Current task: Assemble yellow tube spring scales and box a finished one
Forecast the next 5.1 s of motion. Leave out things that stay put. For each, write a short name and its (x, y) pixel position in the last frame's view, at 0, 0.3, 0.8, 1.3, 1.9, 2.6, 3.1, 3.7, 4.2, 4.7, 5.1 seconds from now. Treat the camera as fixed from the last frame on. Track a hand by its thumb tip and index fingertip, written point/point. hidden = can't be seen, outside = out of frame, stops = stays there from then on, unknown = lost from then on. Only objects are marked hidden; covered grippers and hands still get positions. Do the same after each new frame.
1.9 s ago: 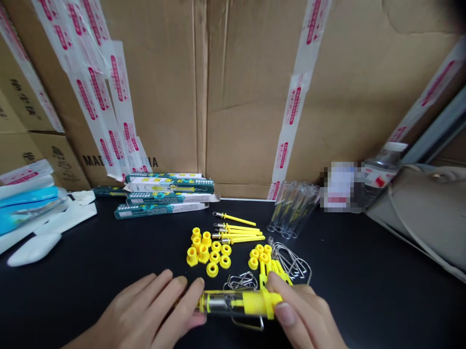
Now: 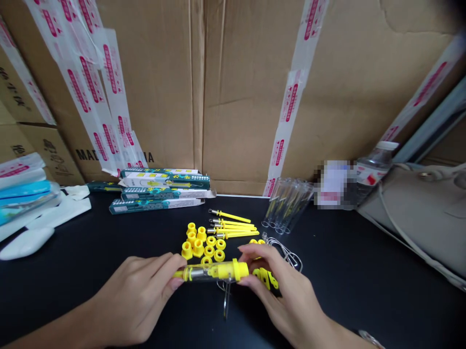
clear tube spring scale: (194, 273) (193, 275) (194, 276) (194, 272) (196, 272) (200, 271) (206, 262) (212, 247) (214, 241) (217, 238) (212, 251)
small yellow adjusting nut: (244, 269) (243, 273) (245, 275) (244, 269) (247, 268) (251, 269) (258, 255) (266, 244) (266, 242) (268, 241) (263, 249)
metal wire handle loop: (226, 301) (230, 298) (232, 303) (232, 295) (236, 296) (236, 288) (245, 271) hidden hidden hidden hidden
yellow flanged end cap: (229, 270) (229, 274) (231, 276) (230, 269) (232, 269) (236, 270) (245, 255) (255, 245) (254, 242) (257, 241) (252, 250)
left hand: (177, 276)/(188, 274) (179, 277)/(189, 274) (177, 276)/(188, 275) (180, 277)/(189, 274) (181, 274)/(190, 272) (189, 279)/(194, 266) (190, 280)/(190, 242) (172, 242)/(179, 245) (165, 228)/(168, 234) (160, 217)/(156, 225) (157, 220)/(159, 226)
right hand: (243, 273)/(241, 262) (246, 267)/(248, 282) (244, 271)/(241, 269) (239, 277)/(247, 273) (238, 277)/(243, 270) (243, 274)/(246, 265) (252, 255)/(253, 252) (262, 244)/(257, 239) (262, 241)/(256, 238) (264, 240)/(260, 237) (260, 248)/(255, 244)

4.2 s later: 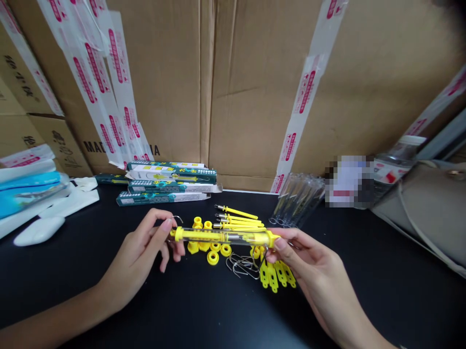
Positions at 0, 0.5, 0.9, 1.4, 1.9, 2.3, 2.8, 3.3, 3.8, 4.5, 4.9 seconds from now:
clear tube spring scale: (221, 236) (224, 232) (218, 245) (203, 279) (199, 284) (202, 279) (201, 278) (200, 276) (201, 275) (202, 281) (197, 267)
small yellow adjusting nut: (275, 238) (277, 238) (272, 246) (261, 278) (259, 284) (259, 283) (258, 277) (254, 273) (256, 274) (257, 281) (267, 253)
metal wire handle loop: hidden hidden hidden hidden (239, 302) (239, 299) (238, 296) (236, 296) (237, 296) (238, 305) (234, 288)
yellow flanged end cap: (264, 238) (266, 237) (260, 246) (243, 278) (240, 284) (240, 281) (239, 277) (237, 274) (238, 273) (240, 281) (233, 264)
left hand: (171, 220)/(174, 227) (166, 210)/(162, 217) (163, 213)/(165, 219) (203, 289)/(201, 265) (205, 297)/(194, 282) (204, 290)/(199, 269) (202, 287)/(199, 267) (202, 282)/(199, 267) (201, 282)/(198, 268) (202, 283)/(196, 272) (200, 273)/(196, 267)
right hand: (272, 237)/(265, 234) (274, 237)/(269, 233) (270, 244)/(264, 241) (254, 279)/(252, 274) (251, 286)/(253, 276) (258, 289)/(257, 285) (258, 281)/(253, 268) (260, 280)/(257, 287) (252, 280)/(251, 281) (250, 278)/(249, 280) (260, 255)/(267, 255)

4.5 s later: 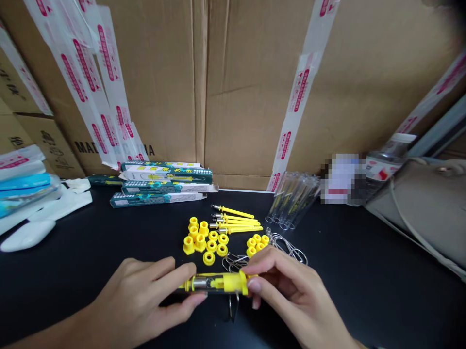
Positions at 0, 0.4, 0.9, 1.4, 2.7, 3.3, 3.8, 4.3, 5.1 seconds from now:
clear tube spring scale: (197, 283) (192, 269) (194, 274) (195, 270) (200, 285) (196, 266) (200, 280) (201, 279) (203, 288)
small yellow adjusting nut: (252, 282) (262, 253) (247, 244) (242, 246) stops
metal wire handle loop: (233, 306) (230, 289) (230, 296) (234, 286) (252, 298) (246, 276) (243, 276) (241, 276) (245, 293)
yellow flanged end cap: (235, 282) (228, 265) (230, 272) (232, 266) (239, 281) (232, 263) (239, 285) (234, 270) (239, 283)
left hand: (196, 285)/(191, 274) (195, 275)/(191, 269) (199, 279)/(191, 271) (198, 284)/(193, 269) (203, 293)/(194, 291) (203, 278)/(198, 262) (197, 277)/(200, 258) (189, 285)/(195, 275) (195, 292)/(201, 274)
right hand: (245, 279)/(244, 281) (255, 256)/(262, 255) (251, 248)/(240, 239) (248, 270)/(248, 272) (240, 286)/(262, 323) (237, 293)/(244, 280) (244, 283)/(239, 276) (243, 278)/(246, 289) (244, 289)/(251, 315)

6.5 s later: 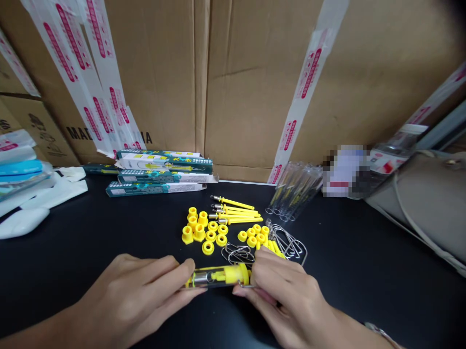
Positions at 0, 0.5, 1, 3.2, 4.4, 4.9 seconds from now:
clear tube spring scale: (199, 278) (203, 279) (194, 261) (202, 278) stops
metal wire handle loop: (247, 285) (252, 287) (272, 278) (312, 258) (303, 254) (309, 251)
yellow flanged end cap: (237, 274) (240, 275) (232, 257) (248, 276) (251, 281) (251, 280)
right hand: (242, 281)/(258, 313) (244, 282)/(256, 319) (259, 265)/(310, 329) (273, 272)/(300, 286) (297, 246)/(295, 250) (308, 246)/(289, 236)

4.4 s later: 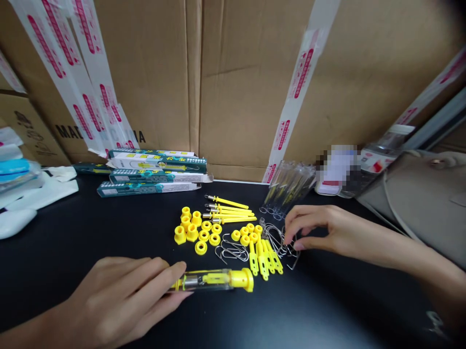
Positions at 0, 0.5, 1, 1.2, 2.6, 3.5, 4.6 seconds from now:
clear tube spring scale: (194, 280) (193, 280) (193, 280) (193, 280) (193, 278) (193, 276) (180, 255)
yellow flanged end cap: (242, 280) (242, 279) (241, 279) (241, 279) (237, 276) (239, 274) (244, 248)
left hand: (177, 286)/(183, 270) (178, 285)/(182, 271) (180, 283)/(184, 270) (180, 284)/(184, 272) (179, 281)/(183, 269) (180, 282)/(183, 267) (176, 268)/(175, 255)
right hand: (289, 245)/(287, 249) (300, 244)/(282, 235) (289, 231)/(290, 234) (279, 233)/(313, 249) (303, 259)/(278, 306) (274, 257)/(270, 289) (242, 254)/(233, 236)

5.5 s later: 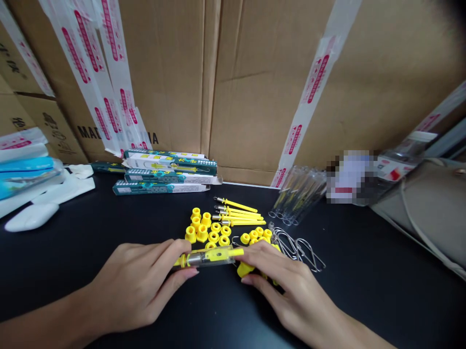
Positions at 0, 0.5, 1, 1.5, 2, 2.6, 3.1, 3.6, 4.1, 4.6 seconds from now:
clear tube spring scale: (195, 258) (196, 319) (215, 327) (206, 330) (204, 327) (202, 324) stops
yellow flanged end cap: (245, 269) (248, 262) (235, 276) (260, 285) (263, 298) (293, 229) (300, 229) (312, 240) (326, 238) hidden
small metal coil spring: hidden hidden hidden (221, 296) (222, 301) (267, 222) (270, 224) (270, 227) (270, 227) hidden
bunch of metal wire handles: (291, 246) (291, 246) (291, 246) (291, 246) (291, 246) (291, 246) (291, 246) (299, 250) (317, 255) (311, 260)
left hand: (193, 270)/(190, 257) (199, 281)/(202, 271) (197, 292)/(219, 277) (198, 311)/(212, 298) (196, 317)/(208, 301) (191, 297)/(209, 289) (188, 297)/(209, 287) (189, 298)/(209, 285) (187, 296)/(209, 288) (182, 298)/(207, 288)
right hand: (246, 274)/(228, 263) (238, 270)/(235, 255) (224, 286)/(224, 269) (244, 284)/(226, 284) (220, 300)/(222, 298) (272, 222)/(265, 221) (281, 220)/(270, 223) (288, 237)/(277, 229) (306, 234)/(292, 230) (284, 228)/(264, 223)

